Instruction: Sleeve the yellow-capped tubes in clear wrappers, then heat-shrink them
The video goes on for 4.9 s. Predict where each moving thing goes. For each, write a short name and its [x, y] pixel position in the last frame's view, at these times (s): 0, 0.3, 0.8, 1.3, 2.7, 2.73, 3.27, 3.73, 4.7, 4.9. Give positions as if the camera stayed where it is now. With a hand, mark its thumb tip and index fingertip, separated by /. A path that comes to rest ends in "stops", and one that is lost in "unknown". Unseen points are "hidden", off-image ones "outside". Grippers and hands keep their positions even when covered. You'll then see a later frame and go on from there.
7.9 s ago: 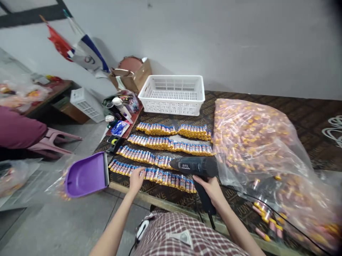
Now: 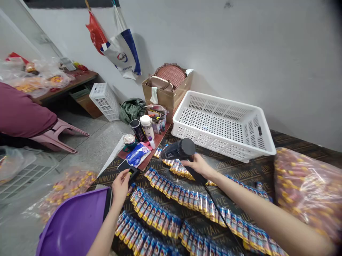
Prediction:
black heat gun: [181, 151] [187, 154] [198, 157] [203, 160] [252, 182] [248, 181] [247, 181] [256, 185] [195, 158] [211, 161]
batch of sleeved yellow-capped tubes: [182, 170] [182, 170] [182, 170] [182, 170] [200, 170] [199, 170] [198, 173] [199, 172] [187, 172] [187, 172]
left hand: [130, 174]/[129, 171] [131, 176]/[131, 173] [135, 177]/[134, 174] [136, 180]/[135, 177] [185, 146]/[185, 139] [182, 144]/[182, 138] [185, 166]/[181, 166] [188, 155]/[182, 155] [140, 170]/[140, 171] [163, 163]/[161, 160]
right hand: [180, 162]/[178, 156] [185, 167]/[183, 160] [196, 169]/[194, 164] [202, 173]/[198, 165] [250, 197]/[241, 191] [246, 196]/[237, 189] [246, 195]/[238, 190] [253, 198]/[247, 198] [194, 169]/[191, 163] [207, 173]/[204, 168]

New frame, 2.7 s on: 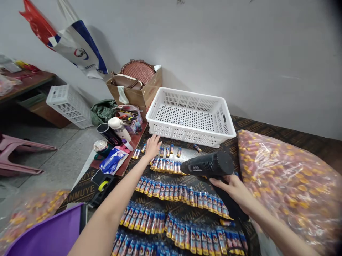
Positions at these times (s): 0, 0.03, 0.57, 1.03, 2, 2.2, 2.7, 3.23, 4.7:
black heat gun: [212, 165] [209, 165] [208, 165] [216, 166] [165, 153] [179, 153] [203, 161] [180, 151] [180, 158]
batch of sleeved yellow-capped tubes: [167, 164] [165, 164] [168, 167] [168, 166] [155, 169] [155, 169] [162, 164] stops
left hand: [160, 142]/[160, 136] [157, 141]/[156, 135] [163, 162]/[160, 163] [164, 151]/[160, 152] [115, 176]/[116, 177] [140, 164]/[139, 161] [154, 161]/[150, 153] [146, 143]/[143, 141] [135, 161]/[139, 159]
right hand: [210, 178]/[206, 174] [207, 178]/[203, 174] [206, 177]/[203, 174] [213, 178]/[211, 179] [164, 164]/[163, 158] [175, 165]/[175, 161] [200, 174]/[197, 171] [176, 163]/[176, 159] [177, 170]/[176, 166]

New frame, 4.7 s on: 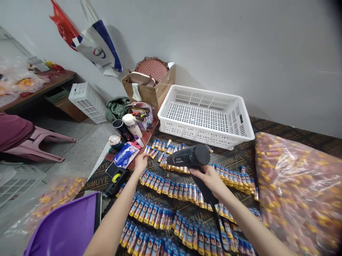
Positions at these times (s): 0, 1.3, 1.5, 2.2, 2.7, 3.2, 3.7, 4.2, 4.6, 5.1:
black heat gun: [193, 158] [277, 199] [278, 200] [218, 173] [190, 163] [286, 193] outside outside outside outside
batch of sleeved yellow-capped tubes: [171, 163] [176, 161] [176, 161] [183, 162] [183, 162] [183, 162] [183, 162] [183, 162] [188, 166] [187, 165]
left hand: [146, 158]/[150, 155] [203, 175]/[207, 170] [198, 169]/[203, 167] [150, 148]/[150, 144] [135, 166]/[136, 163] [149, 182]/[149, 179] [168, 204]/[162, 196] [226, 190]/[221, 185] [257, 193]/[263, 184] [237, 165]/[237, 160]
right hand: [190, 170]/[188, 165] [269, 211]/[262, 201] [270, 212]/[263, 202] [214, 186]/[210, 179] [190, 175]/[187, 170] [285, 209]/[276, 201] outside outside outside outside

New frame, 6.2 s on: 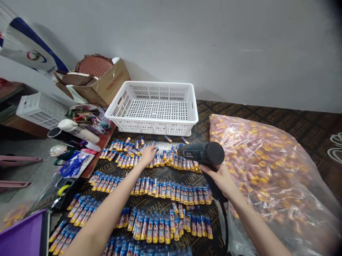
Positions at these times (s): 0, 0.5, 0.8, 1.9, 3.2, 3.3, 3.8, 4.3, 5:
black heat gun: [204, 154] [213, 148] [205, 150] [219, 167] [277, 193] [283, 196] [240, 182] [206, 168] [244, 173]
batch of sleeved yellow-capped tubes: [154, 159] [150, 159] [147, 158] [150, 158] [154, 159] [155, 158] [152, 157] stops
left hand: [156, 150]/[157, 149] [175, 153]/[166, 147] [165, 147]/[160, 141] [146, 151]/[146, 149] [194, 164]/[200, 163] [188, 156]/[192, 154] [163, 146]/[164, 144] [146, 150]/[148, 148] [176, 157]/[180, 151]
right hand: [200, 165]/[198, 159] [209, 158]/[208, 156] [202, 161]/[199, 157] [217, 181]/[212, 175] unknown

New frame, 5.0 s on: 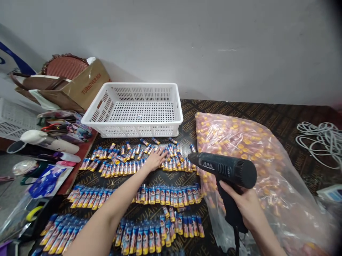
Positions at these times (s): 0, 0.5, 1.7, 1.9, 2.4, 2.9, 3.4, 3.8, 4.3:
black heat gun: [227, 170] [203, 176] [205, 178] [181, 169] [146, 166] [98, 171] [136, 170] [160, 177] [120, 166]
batch of sleeved yellow-capped tubes: [140, 162] [143, 161] [144, 162] [138, 162] [138, 162] [138, 162] [146, 160] [148, 161] [136, 160]
left hand: [165, 159]/[168, 152] [145, 149]/[145, 145] [130, 161]/[131, 157] [119, 165]/[120, 160] [84, 183]/[88, 177] [46, 216]/[55, 207] [121, 176]/[126, 170] [130, 167]/[135, 159] [86, 153]/[88, 147]
right hand: [220, 183]/[219, 177] [200, 189]/[199, 178] [201, 192]/[200, 180] [178, 184]/[178, 174] [142, 182]/[145, 176] [90, 189]/[103, 181] [125, 192]/[138, 181] [152, 193]/[158, 187] [111, 181]/[120, 175]

